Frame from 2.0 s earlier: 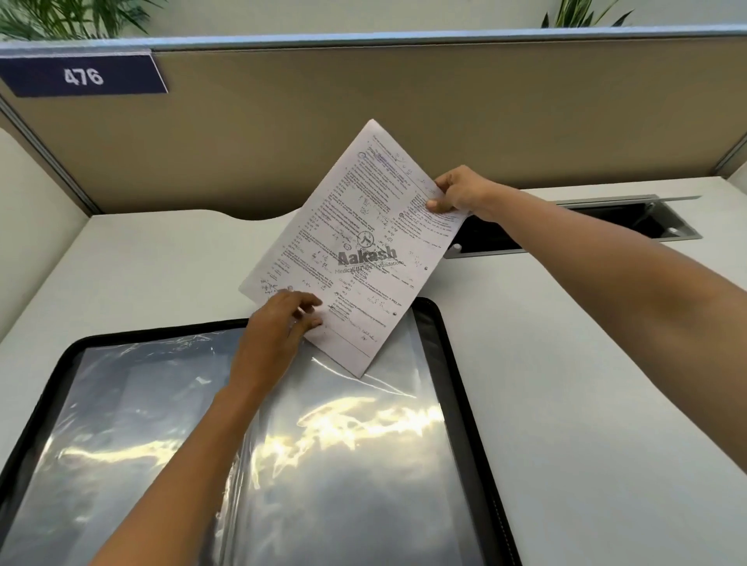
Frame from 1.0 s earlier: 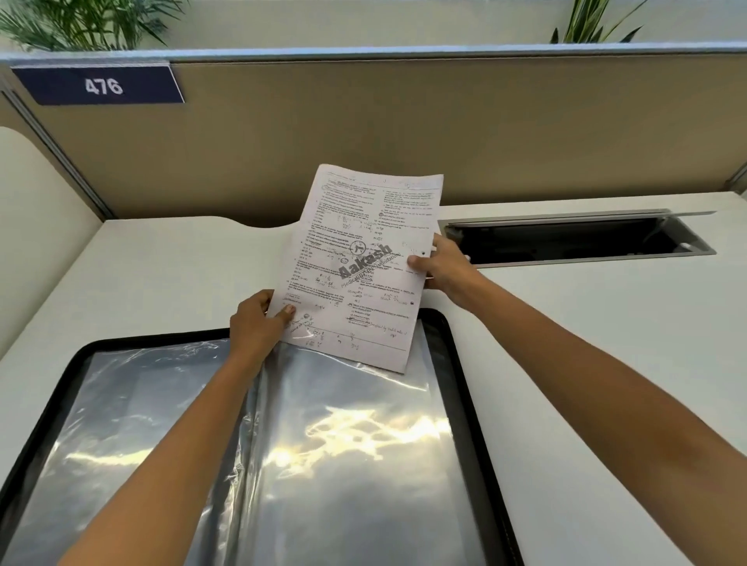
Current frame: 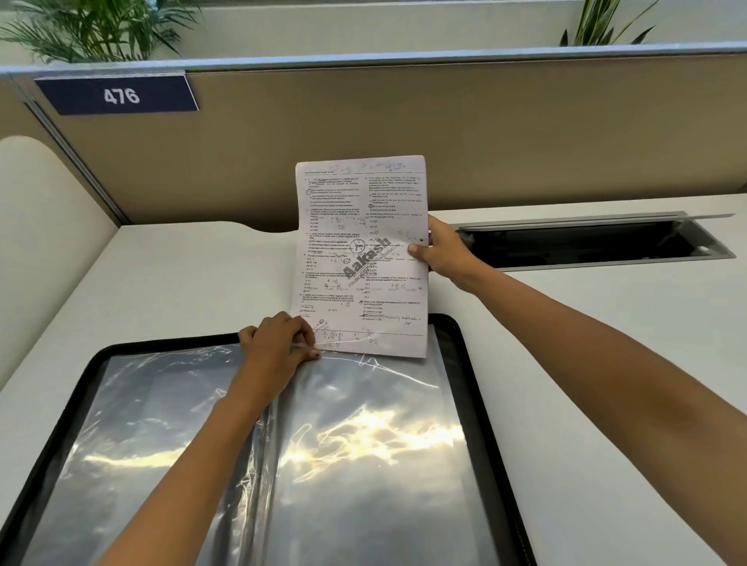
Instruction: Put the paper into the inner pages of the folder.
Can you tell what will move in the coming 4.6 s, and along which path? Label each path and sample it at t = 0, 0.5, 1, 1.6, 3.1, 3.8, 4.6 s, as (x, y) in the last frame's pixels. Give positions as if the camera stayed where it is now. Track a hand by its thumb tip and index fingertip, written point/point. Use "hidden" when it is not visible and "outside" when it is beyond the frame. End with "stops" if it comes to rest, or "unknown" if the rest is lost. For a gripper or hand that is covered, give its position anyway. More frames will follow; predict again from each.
printed white paper: (362, 257) (353, 249) (345, 243) (345, 241) (351, 318) (346, 314) (347, 342)
left hand: (319, 349)/(313, 341) (287, 332)/(294, 334) (280, 331)/(289, 334) (262, 335)/(293, 318) (289, 309)/(281, 302) (393, 396)/(390, 349) (419, 395)/(402, 343)
right hand: (412, 248)/(404, 220) (405, 241)/(396, 214) (394, 229)/(378, 212) (394, 227)/(378, 211) (400, 301)/(387, 283) (390, 278)/(390, 262) (387, 267)/(384, 245)

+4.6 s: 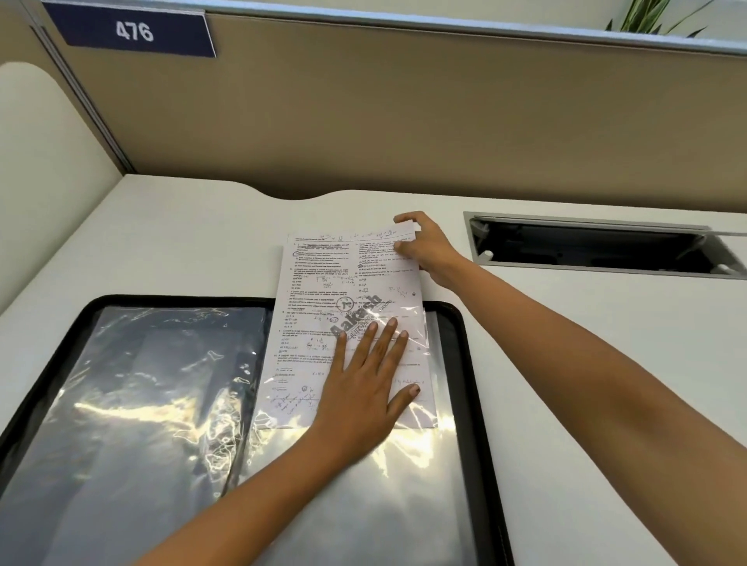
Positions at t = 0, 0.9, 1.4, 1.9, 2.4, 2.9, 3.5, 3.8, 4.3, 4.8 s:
printed white paper: (348, 319) (348, 360) (351, 411) (356, 453) (349, 465) stops
left hand: (415, 381)/(403, 326) (416, 384)/(405, 329) (417, 384)/(402, 328) (420, 386)/(403, 329) (417, 384)/(403, 333) (417, 385)/(405, 332) (308, 420)/(318, 385) (236, 484)/(235, 459) (52, 562)/(2, 533) outside
right hand: (397, 247)/(395, 224) (370, 259)/(356, 256) (345, 290)/(346, 292) (340, 308)/(346, 318) (333, 306)/(345, 314) (336, 301)/(351, 315) (330, 441)/(328, 400) (312, 531)/(327, 461) (324, 532)/(335, 468) (329, 528)/(336, 466)

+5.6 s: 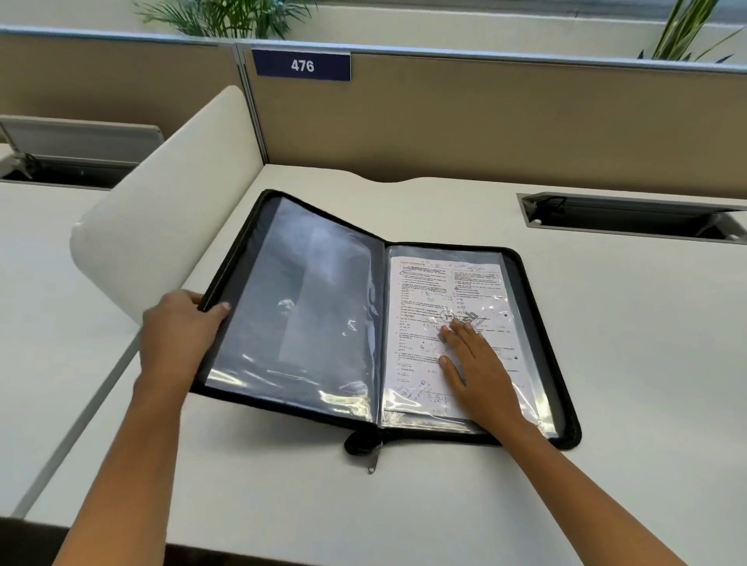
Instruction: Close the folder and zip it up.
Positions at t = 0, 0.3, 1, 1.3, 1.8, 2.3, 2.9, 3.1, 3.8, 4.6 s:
navy blue zippered folder: (383, 331) (395, 323) (477, 318) (470, 329) (476, 336) (476, 336) (473, 335) (471, 335) (470, 333) (459, 328)
left hand: (229, 303)/(205, 304) (286, 244)/(296, 237) (593, 326)/(594, 332) (586, 377)/(578, 372) (493, 350)/(498, 350) (367, 427)/(376, 409) (359, 417)/(366, 425) (359, 413)/(366, 422) (343, 410)/(352, 417) (355, 396)/(355, 385)
right hand: (444, 358)/(445, 328) (465, 353)/(458, 336) (610, 421)/(596, 391) (627, 448)/(612, 420) (526, 428)/(517, 410) (362, 455)/(387, 459) (354, 444)/(384, 460) (369, 447)/(382, 459) (447, 443)/(451, 453) (568, 458)/(568, 456)

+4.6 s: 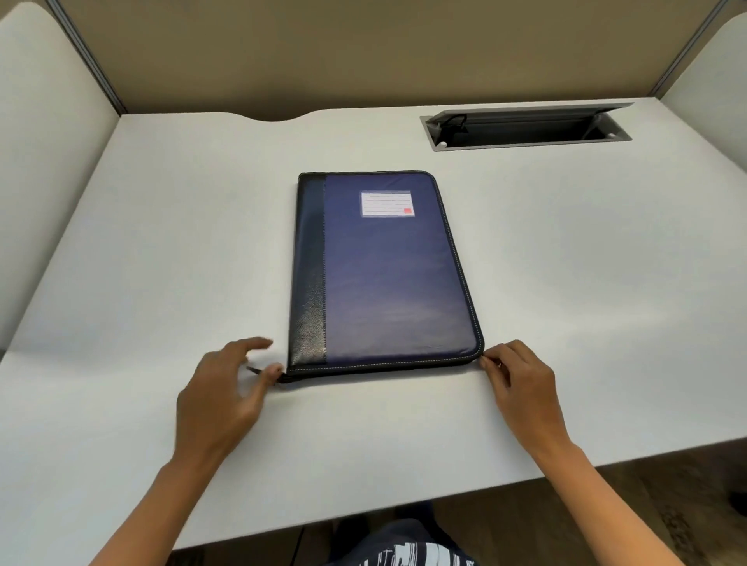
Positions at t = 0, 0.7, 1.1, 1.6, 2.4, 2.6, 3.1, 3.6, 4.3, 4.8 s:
navy blue zippered folder: (379, 266) (377, 268) (375, 266) (370, 268) (368, 279) (372, 276) stops
left hand: (274, 359)/(272, 348) (442, 360)/(457, 327) (443, 359)/(456, 328) (449, 353)/(459, 327) (370, 246)/(371, 227) (344, 216)/(313, 203) (353, 227)/(313, 204) (351, 227)/(311, 204) stops
right hand: (487, 364)/(487, 362) (487, 349)/(490, 349) (475, 311)/(478, 311) (452, 213)/(449, 218) (439, 181)/(438, 181) (436, 179)/(437, 180) (422, 172)/(421, 172) (398, 172)/(395, 169) (384, 166)/(380, 172) (393, 156)/(389, 153)

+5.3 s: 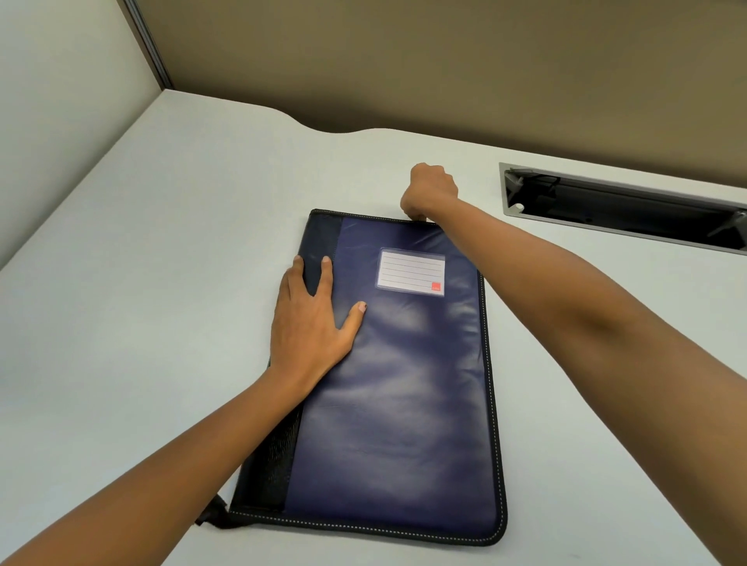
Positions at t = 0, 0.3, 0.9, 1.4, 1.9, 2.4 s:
left hand: (359, 301)/(323, 255) (361, 302)/(323, 254) (362, 304)/(322, 253) (352, 298)/(320, 253) (339, 363)/(305, 312) (321, 377)/(309, 330)
right hand: (423, 208)/(415, 195) (366, 200)/(364, 186) (338, 200)/(340, 191) (389, 277)/(390, 250) (441, 381)/(457, 351) (450, 411)/(472, 376)

